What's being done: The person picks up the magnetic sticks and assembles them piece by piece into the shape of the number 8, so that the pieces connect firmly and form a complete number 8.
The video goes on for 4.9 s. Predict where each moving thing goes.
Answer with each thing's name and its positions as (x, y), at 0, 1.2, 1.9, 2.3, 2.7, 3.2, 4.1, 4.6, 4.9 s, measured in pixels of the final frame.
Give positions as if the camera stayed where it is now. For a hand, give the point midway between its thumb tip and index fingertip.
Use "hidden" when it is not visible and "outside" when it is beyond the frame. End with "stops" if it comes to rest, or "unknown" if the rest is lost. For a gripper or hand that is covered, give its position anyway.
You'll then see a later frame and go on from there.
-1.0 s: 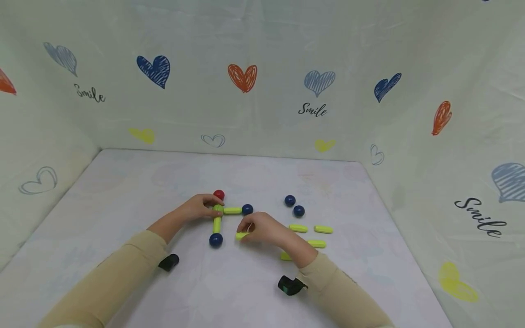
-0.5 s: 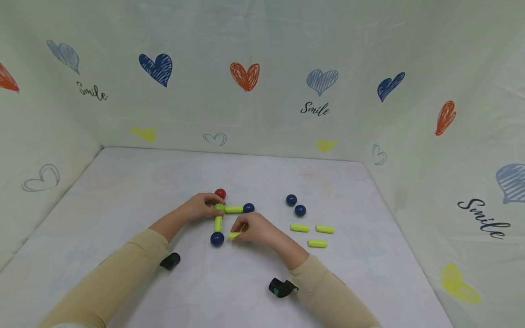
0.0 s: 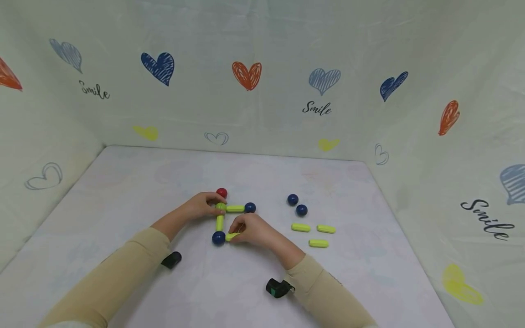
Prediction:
blue magnetic ball: (302, 210) (302, 210) (302, 210) (302, 210) (302, 209) (302, 210) (296, 211) (283, 216) (275, 218)
right hand: (226, 241) (242, 232) (274, 218) (286, 212) (295, 211) (298, 212) (292, 213) (278, 219) (270, 221)

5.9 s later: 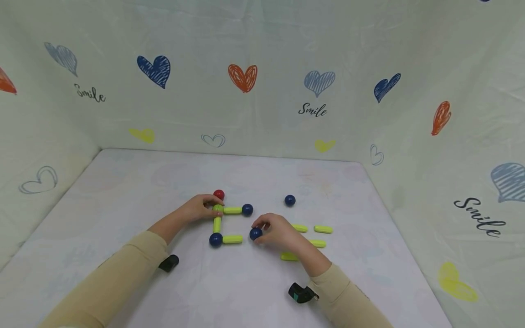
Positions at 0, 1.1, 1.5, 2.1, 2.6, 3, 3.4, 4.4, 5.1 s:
yellow-green magnetic stick: (290, 257) (290, 257) (290, 257) (290, 257) (290, 257) (290, 257) (289, 257) (285, 249) (271, 235)
right hand: (250, 238) (244, 242) (247, 240) (263, 238) (274, 245) (279, 254) (281, 260) (279, 254) (263, 239)

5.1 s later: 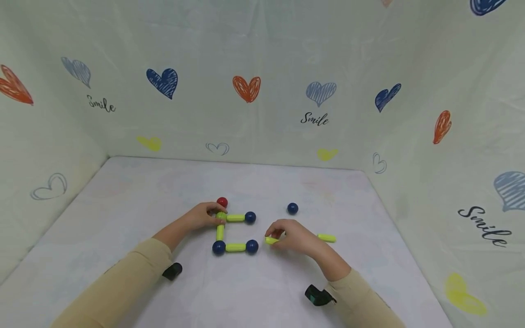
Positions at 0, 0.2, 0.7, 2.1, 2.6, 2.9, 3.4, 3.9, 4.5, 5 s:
yellow-green magnetic stick: (273, 241) (269, 237) (258, 228) (251, 227) (250, 229) (250, 230) (249, 231) (250, 229) (252, 226) (253, 223)
right hand: (266, 245) (262, 241) (252, 231) (245, 225) (245, 227) (245, 227) (245, 228) (246, 227) (249, 222) (251, 218)

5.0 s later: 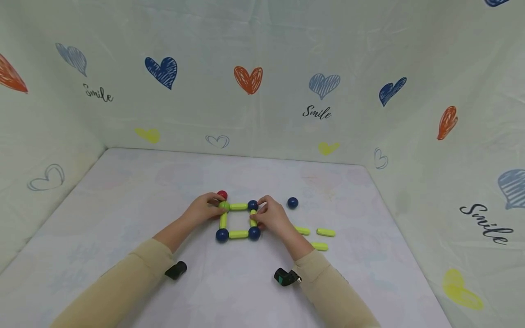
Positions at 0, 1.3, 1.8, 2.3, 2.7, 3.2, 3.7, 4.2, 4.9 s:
magnetic stick and ball assembly: (238, 220) (239, 221) (239, 221) (241, 221) (246, 219) (251, 217) (255, 213) stops
yellow-green magnetic stick: (238, 234) (239, 235) (239, 235) (242, 235) (246, 233) (252, 229) (252, 225) hidden hidden
blue magnetic ball: (254, 233) (254, 233) (254, 233) (257, 233) (262, 232) (266, 228) (270, 223) stops
yellow-green magnetic stick: (253, 218) (254, 218) (254, 218) (256, 218) (261, 216) (265, 213) (269, 210) (271, 208) (271, 206)
yellow-green magnetic stick: (303, 231) (303, 231) (300, 230) (295, 227) (283, 229) (266, 233) (255, 236) (251, 239) (247, 241)
left hand: (221, 208) (220, 230) (219, 237) (221, 237) (227, 235) (233, 231) (237, 227) (240, 224) (239, 223)
right hand: (251, 213) (288, 230) (294, 234) (290, 231) (276, 232) (260, 236) (250, 238) (246, 238) (242, 239)

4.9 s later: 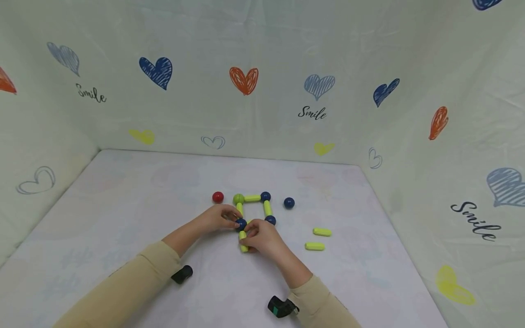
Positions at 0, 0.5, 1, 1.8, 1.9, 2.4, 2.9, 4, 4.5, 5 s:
red magnetic ball: (217, 197) (217, 197) (217, 197) (217, 197) (217, 197) (218, 198) (217, 197) (232, 207) (241, 218) (249, 226)
left hand: (236, 223) (236, 222) (226, 221) (205, 216) (203, 216) (195, 214) (194, 214) (212, 215) (226, 218) (237, 221)
right hand: (239, 239) (238, 237) (239, 223) (225, 204) (223, 203) (213, 198) (210, 198) (225, 207) (235, 220) (244, 230)

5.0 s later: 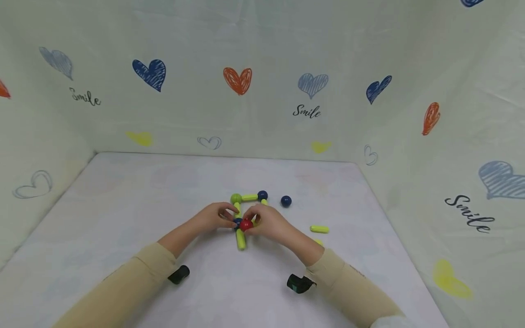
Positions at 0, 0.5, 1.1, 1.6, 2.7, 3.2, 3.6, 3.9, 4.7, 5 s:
red magnetic ball: (246, 225) (249, 235) (251, 247) (249, 255) (243, 254) (236, 251) stops
yellow-green magnetic stick: (318, 243) (318, 243) (318, 243) (318, 243) (318, 243) (318, 243) (318, 243) (318, 243) (312, 240) (307, 239)
right hand: (240, 229) (244, 238) (245, 251) (243, 260) (242, 258) (269, 244) (287, 242) (296, 245) (305, 247) (300, 245)

